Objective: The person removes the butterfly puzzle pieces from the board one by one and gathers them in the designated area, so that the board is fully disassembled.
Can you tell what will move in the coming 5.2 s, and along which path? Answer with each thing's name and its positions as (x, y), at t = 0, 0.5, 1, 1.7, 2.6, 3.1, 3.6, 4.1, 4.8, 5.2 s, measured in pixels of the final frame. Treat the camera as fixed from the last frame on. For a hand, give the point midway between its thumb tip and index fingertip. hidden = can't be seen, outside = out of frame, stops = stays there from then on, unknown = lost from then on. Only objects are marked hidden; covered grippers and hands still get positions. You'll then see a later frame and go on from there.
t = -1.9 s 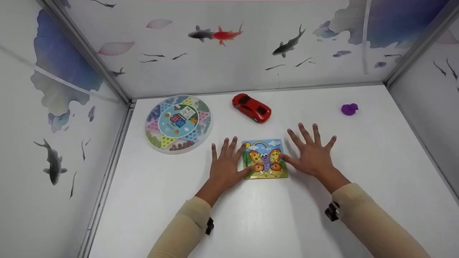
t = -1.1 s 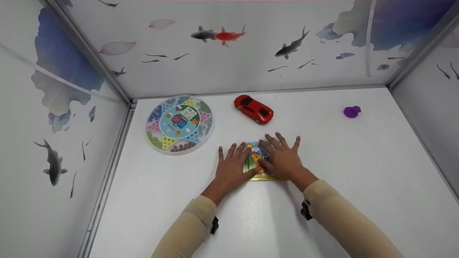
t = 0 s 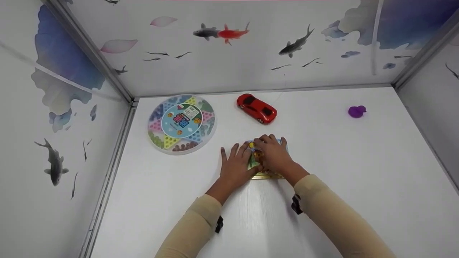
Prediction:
puzzle piece with yellow sun: (253, 147) (253, 146) (253, 146) (254, 145) (292, 142) (298, 143) stops
right hand: (259, 151) (258, 149) (259, 151) (257, 149) (294, 147) (300, 148) (300, 147) (289, 148) (270, 150) (270, 149)

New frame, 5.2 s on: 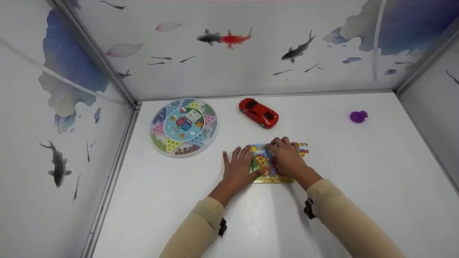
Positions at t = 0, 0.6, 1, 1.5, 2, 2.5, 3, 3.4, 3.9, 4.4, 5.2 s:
puzzle piece with rainbow: (268, 151) (267, 151) (268, 151) (268, 150) (268, 150) (268, 150) (289, 147) (313, 146) stops
right hand: (271, 153) (270, 154) (271, 154) (269, 154) (270, 154) (271, 154) (292, 148) (316, 147) (320, 149) (317, 150) (316, 149)

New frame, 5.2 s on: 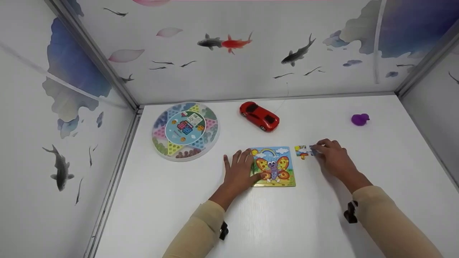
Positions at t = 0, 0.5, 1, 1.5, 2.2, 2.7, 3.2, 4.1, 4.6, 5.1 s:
puzzle piece with cloud and wing tip: (283, 154) (283, 154) (283, 154) (282, 153) (281, 153) (280, 153) (281, 153) (280, 154) (283, 153) (298, 150)
right hand: (317, 152) (302, 153) (286, 157) (284, 156) (281, 156) (281, 156) (281, 159) (281, 161) (286, 159) (300, 155)

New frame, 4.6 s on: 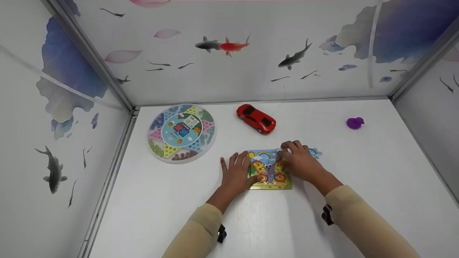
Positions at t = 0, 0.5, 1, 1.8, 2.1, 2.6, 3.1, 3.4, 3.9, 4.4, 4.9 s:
puzzle piece with cloud and wing tip: (280, 156) (294, 153) (316, 152) (326, 153) (325, 152) (325, 152) (327, 153) stops
right hand: (282, 162) (297, 158) (317, 156) (328, 158) (328, 158) (328, 159) (315, 155) (285, 161) (261, 169) (256, 170) (254, 169)

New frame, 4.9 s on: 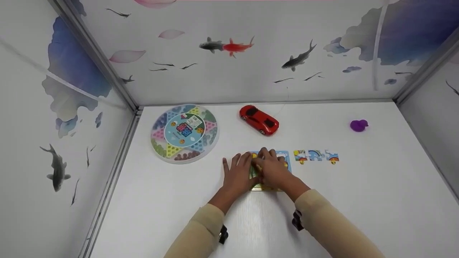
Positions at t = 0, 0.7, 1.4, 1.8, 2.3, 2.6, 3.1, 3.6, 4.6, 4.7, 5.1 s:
puzzle piece with green tree and yellow wing: (255, 169) (255, 170) (254, 169) (254, 169) (262, 167) (280, 166) (300, 169) (302, 170) (304, 170) stops
right hand: (257, 170) (256, 171) (258, 173) (257, 174) (266, 171) (282, 169) (302, 171) (303, 172) (294, 171) (287, 170) (268, 170)

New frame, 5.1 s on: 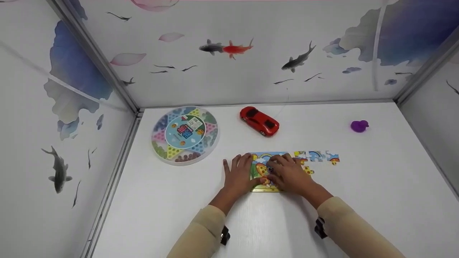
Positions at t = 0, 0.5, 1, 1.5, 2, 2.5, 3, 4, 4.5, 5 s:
puzzle piece with purple butterfly body: (271, 171) (271, 172) (271, 171) (270, 171) (269, 171) (271, 168) (272, 168) (304, 167) (321, 170) (320, 171)
right hand: (269, 171) (267, 171) (268, 171) (268, 171) (268, 172) (267, 176) (267, 176) (301, 166) (319, 173) (320, 176)

